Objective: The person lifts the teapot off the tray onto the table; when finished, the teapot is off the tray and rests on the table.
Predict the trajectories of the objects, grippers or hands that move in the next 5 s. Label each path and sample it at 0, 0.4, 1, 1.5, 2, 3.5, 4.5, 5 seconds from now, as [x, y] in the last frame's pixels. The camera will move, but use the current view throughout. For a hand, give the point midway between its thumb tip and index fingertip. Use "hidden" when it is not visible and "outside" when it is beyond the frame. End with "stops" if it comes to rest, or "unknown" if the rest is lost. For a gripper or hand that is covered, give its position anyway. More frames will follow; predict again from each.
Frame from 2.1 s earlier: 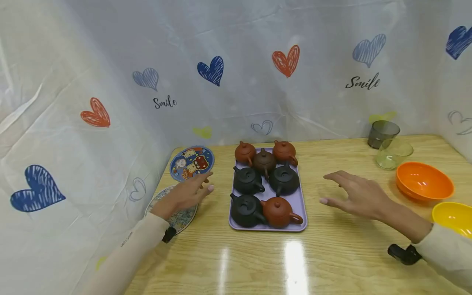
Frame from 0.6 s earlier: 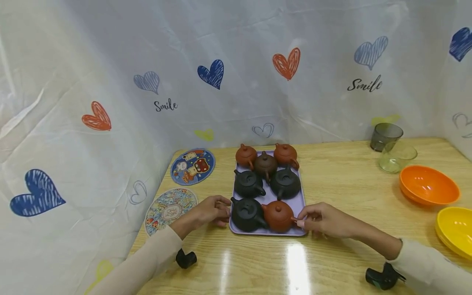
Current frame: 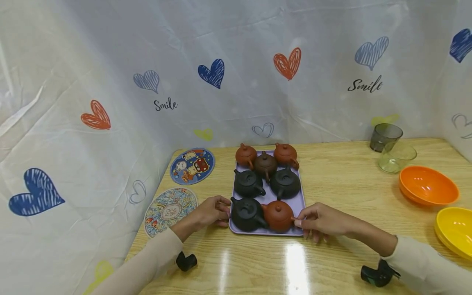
red clay teapot: [279, 216] [279, 216] [283, 216] [289, 212] [297, 200] [318, 159] [315, 156] [315, 155]
right hand: [297, 228] [296, 226] [299, 221] [304, 217] [314, 206] [333, 163] [326, 158] [326, 154]

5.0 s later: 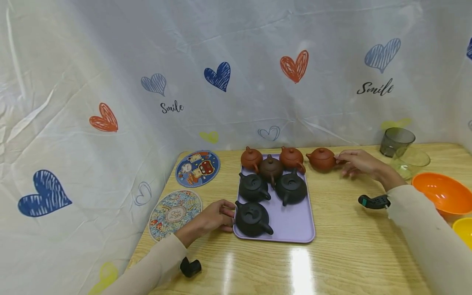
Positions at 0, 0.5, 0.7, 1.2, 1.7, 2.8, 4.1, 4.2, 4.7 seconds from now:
right hand: [334, 158] [334, 160] [334, 159] [334, 156] [340, 149] [290, 205] [300, 210] [302, 210] [304, 207]

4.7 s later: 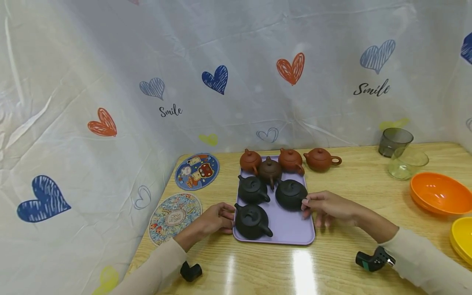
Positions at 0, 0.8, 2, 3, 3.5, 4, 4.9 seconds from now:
black clay teapot: [291, 194] [293, 192] [300, 186] [322, 178] [324, 178] [324, 181] [323, 183]
right hand: [303, 208] [305, 195] [315, 188] [340, 179] stops

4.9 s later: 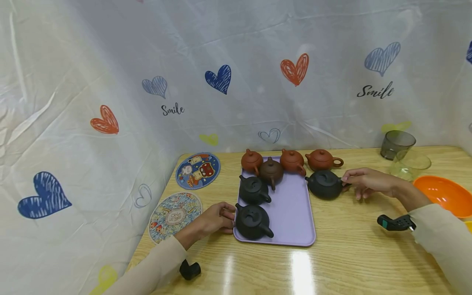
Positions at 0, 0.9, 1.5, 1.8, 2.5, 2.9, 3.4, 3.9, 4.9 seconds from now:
black clay teapot: [253, 222] [253, 222] [253, 222] [253, 222] [253, 222] [252, 222] [254, 222] [256, 223] [265, 219]
right hand: [343, 182] [349, 166] [312, 187] [291, 210] [267, 235] [265, 236] [267, 237] [268, 230] [280, 223]

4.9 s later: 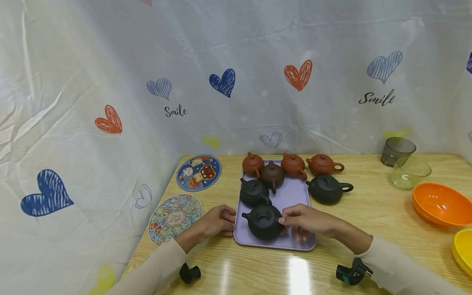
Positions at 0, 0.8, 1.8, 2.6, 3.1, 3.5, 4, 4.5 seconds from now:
black clay teapot: [265, 222] [288, 213] [320, 212] [331, 213] [333, 217] [332, 217] [330, 210] [331, 210]
right hand: [281, 226] [312, 217] [345, 216] [355, 218] [356, 220] [353, 219] [350, 213] [352, 211]

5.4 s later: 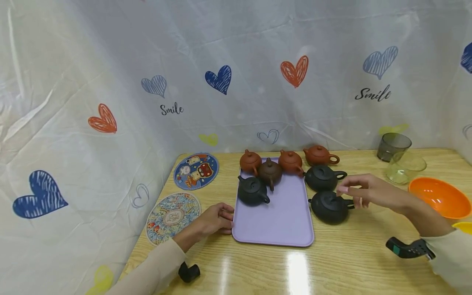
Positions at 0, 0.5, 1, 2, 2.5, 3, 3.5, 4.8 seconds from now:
black clay teapot: [252, 191] [252, 191] [252, 191] [253, 192] [255, 195] [253, 199] [263, 207] [325, 236]
right hand: [339, 191] [288, 198] [269, 201] [263, 204] [265, 202] [268, 205] [278, 213] [356, 242]

